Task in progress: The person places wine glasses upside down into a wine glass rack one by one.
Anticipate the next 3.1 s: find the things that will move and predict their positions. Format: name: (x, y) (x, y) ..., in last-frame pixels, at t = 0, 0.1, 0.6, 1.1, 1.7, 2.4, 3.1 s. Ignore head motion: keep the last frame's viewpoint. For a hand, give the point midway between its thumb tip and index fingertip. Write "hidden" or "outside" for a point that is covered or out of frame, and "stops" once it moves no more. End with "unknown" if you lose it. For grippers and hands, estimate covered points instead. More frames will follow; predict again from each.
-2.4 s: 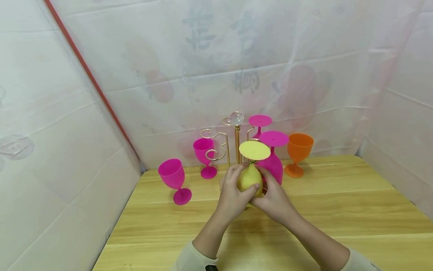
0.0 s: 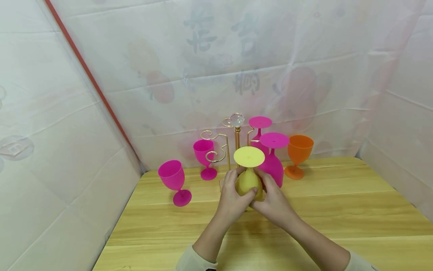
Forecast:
left hand: (256, 179) (256, 180) (256, 179) (255, 179) (255, 179) (234, 170) (231, 167)

